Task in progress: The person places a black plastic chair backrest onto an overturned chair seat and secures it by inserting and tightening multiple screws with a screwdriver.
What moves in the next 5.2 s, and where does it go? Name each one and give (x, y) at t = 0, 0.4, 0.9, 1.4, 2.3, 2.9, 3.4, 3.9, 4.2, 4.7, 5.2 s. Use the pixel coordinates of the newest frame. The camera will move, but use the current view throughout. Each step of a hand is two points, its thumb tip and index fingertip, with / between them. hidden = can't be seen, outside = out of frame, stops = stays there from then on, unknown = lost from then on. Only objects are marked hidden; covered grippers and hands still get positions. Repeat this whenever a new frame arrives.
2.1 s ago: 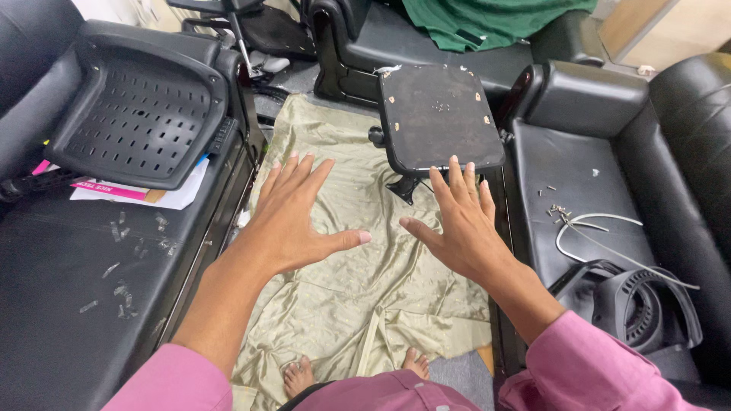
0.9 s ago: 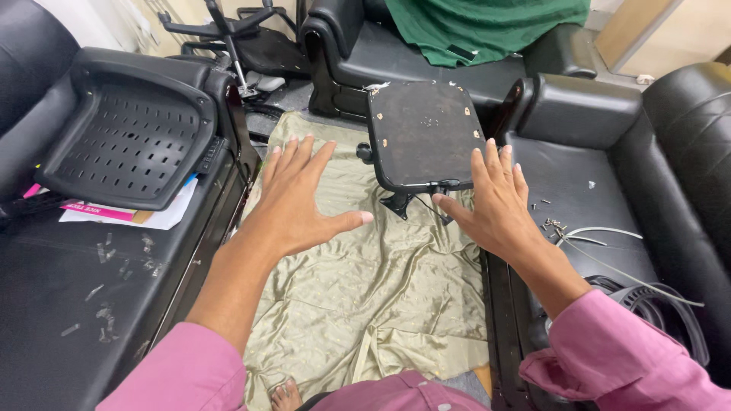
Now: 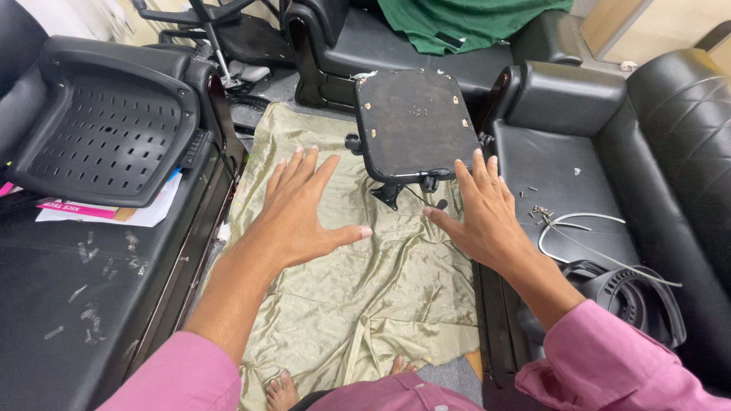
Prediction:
left hand: (364, 237)/(330, 153) (366, 252)/(331, 168) (357, 262)/(320, 183) (358, 271)/(331, 189) (397, 256)/(394, 172) (429, 241)/(407, 161) (429, 213)/(410, 144) (422, 167)/(409, 108) (420, 148)/(403, 77) (426, 137)/(406, 80) (435, 125)/(407, 74)
right hand: (428, 215)/(462, 164) (428, 226)/(460, 174) (424, 231)/(457, 181) (424, 248)/(463, 201) (456, 273)/(507, 236) (477, 246)/(507, 201) (468, 222)/(496, 178) (450, 185)/(477, 148) (446, 164)/(474, 128) (455, 136)/(474, 103) (462, 129)/(470, 95)

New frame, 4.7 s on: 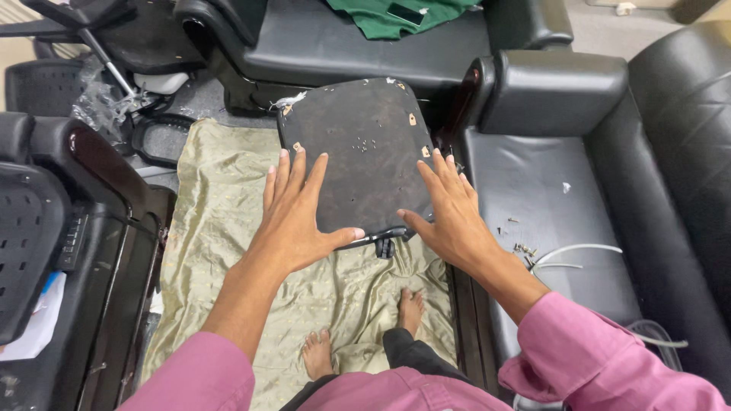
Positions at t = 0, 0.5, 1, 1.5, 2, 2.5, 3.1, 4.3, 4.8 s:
black-handled screwdriver: (379, 235) (379, 235) (379, 235) (379, 235) (379, 235) (379, 235) (368, 226) (384, 134) (385, 88)
left hand: (360, 239)/(320, 154) (372, 215)/(322, 140) (368, 210)/(331, 138) (361, 229)/(336, 163) (359, 220)/(340, 160) (360, 212)/(343, 156) (352, 226)/(351, 201) (369, 117)/(375, 126) (378, 84)/(374, 103)
right hand: (403, 217)/(424, 164) (413, 198)/(418, 146) (403, 195)/(406, 147) (389, 188)/(399, 137) (397, 183)/(397, 126) (405, 161)/(410, 107) (385, 226)/(379, 202) (410, 165)/(418, 144) (400, 110)/(407, 109)

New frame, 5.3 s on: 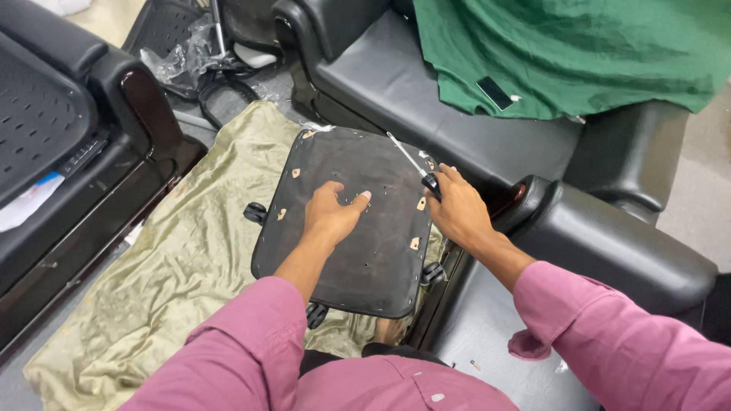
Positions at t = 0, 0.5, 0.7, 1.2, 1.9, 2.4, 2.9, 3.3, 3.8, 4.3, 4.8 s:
black-handled screwdriver: (420, 171) (467, 155) (474, 151) (462, 123) (404, 138) (374, 158) (383, 179) (402, 192) (408, 183) (413, 189) (418, 191)
black chair seat on wheeled base: (346, 219) (346, 219) (346, 219) (346, 219) (346, 219) (346, 219) (346, 219) (346, 219) (346, 219) (346, 219) (372, 243)
left hand: (369, 196)/(338, 185) (363, 194)/(334, 187) (367, 188)/(339, 181) (361, 175)/(331, 175) (339, 206)/(308, 207) (322, 231)/(293, 232) (317, 259)/(297, 256) (330, 273)/(311, 265) (336, 282)/(317, 272) (331, 295)/(306, 302) (311, 306)/(292, 350)
right hand: (428, 190)/(434, 178) (454, 167)/(462, 146) (456, 167)/(466, 148) (435, 158)/(437, 138) (391, 168)/(383, 151) (368, 157)/(363, 144) (374, 162)/(380, 153) (388, 174)/(393, 165) (390, 171)/(394, 161) (396, 176)/(398, 162) (400, 177)/(401, 165)

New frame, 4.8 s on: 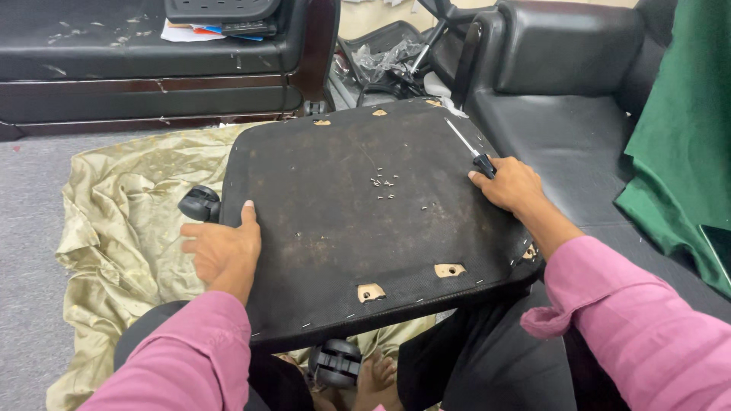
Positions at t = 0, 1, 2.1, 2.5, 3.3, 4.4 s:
black-handled screwdriver: (475, 154) (467, 158) (269, 180) (164, 218) (84, 273) outside
black chair seat on wheeled base: (377, 211) (363, 219) (370, 216) stops
left hand: (252, 205)/(193, 231) (238, 217)/(187, 225) (271, 221)/(218, 179) (191, 272)/(143, 222) (120, 320)/(99, 278) outside
right hand: (473, 176)/(485, 174) (464, 178)/(478, 164) (282, 207)/(287, 169) (187, 249)/(191, 206) (109, 297)/(109, 275) outside

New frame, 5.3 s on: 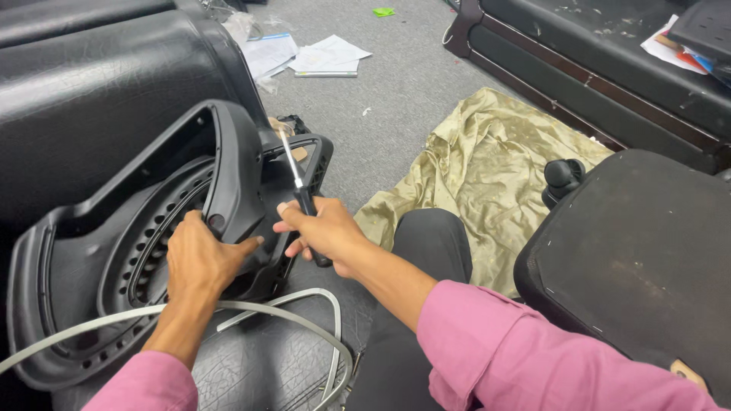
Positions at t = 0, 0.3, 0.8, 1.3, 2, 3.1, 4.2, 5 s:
black-handled screwdriver: (302, 194) (348, 163) (612, 147) outside outside outside outside outside
black plastic loop frame: (143, 234) (185, 126) (499, 78) outside outside outside outside outside
left hand: (261, 242)/(207, 225) (303, 191)/(255, 146) (539, 178)/(522, 116) outside outside outside (727, 231)/outside (702, 162)/(697, 168)
right hand: (284, 207)/(287, 216) (313, 151)/(322, 178) (576, 116)/(565, 141) outside outside outside outside outside

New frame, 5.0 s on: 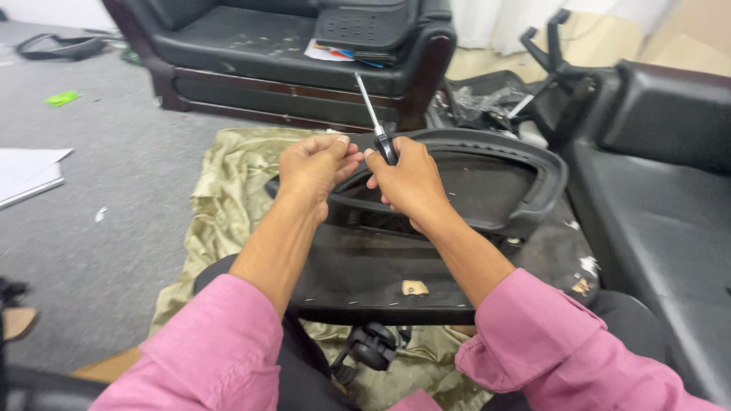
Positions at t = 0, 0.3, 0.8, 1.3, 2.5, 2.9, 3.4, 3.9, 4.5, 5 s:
black-handled screwdriver: (379, 134) (200, 172) (10, 404) outside (538, 125) (578, 160) (582, 160) (554, 161) (548, 169) (550, 171)
curved grey trim strip: hidden outside outside outside (464, 81) (467, 128) (436, 127) (436, 136) (436, 135) (444, 143)
left hand: (347, 138)/(349, 142) (199, 177)/(208, 180) outside/(10, 408) outside (394, 87)/(383, 112) (408, 150)/(404, 141) (376, 153)/(377, 147) (379, 162)/(379, 157) (375, 163)/(376, 159) (384, 162)/(382, 149)
right hand: (368, 152)/(378, 165) (195, 194)/(208, 207) outside outside (500, 140)/(516, 144) (541, 169)/(549, 172) (544, 174)/(554, 177) (539, 181)/(557, 192) (527, 195)/(545, 204) (523, 198)/(546, 201)

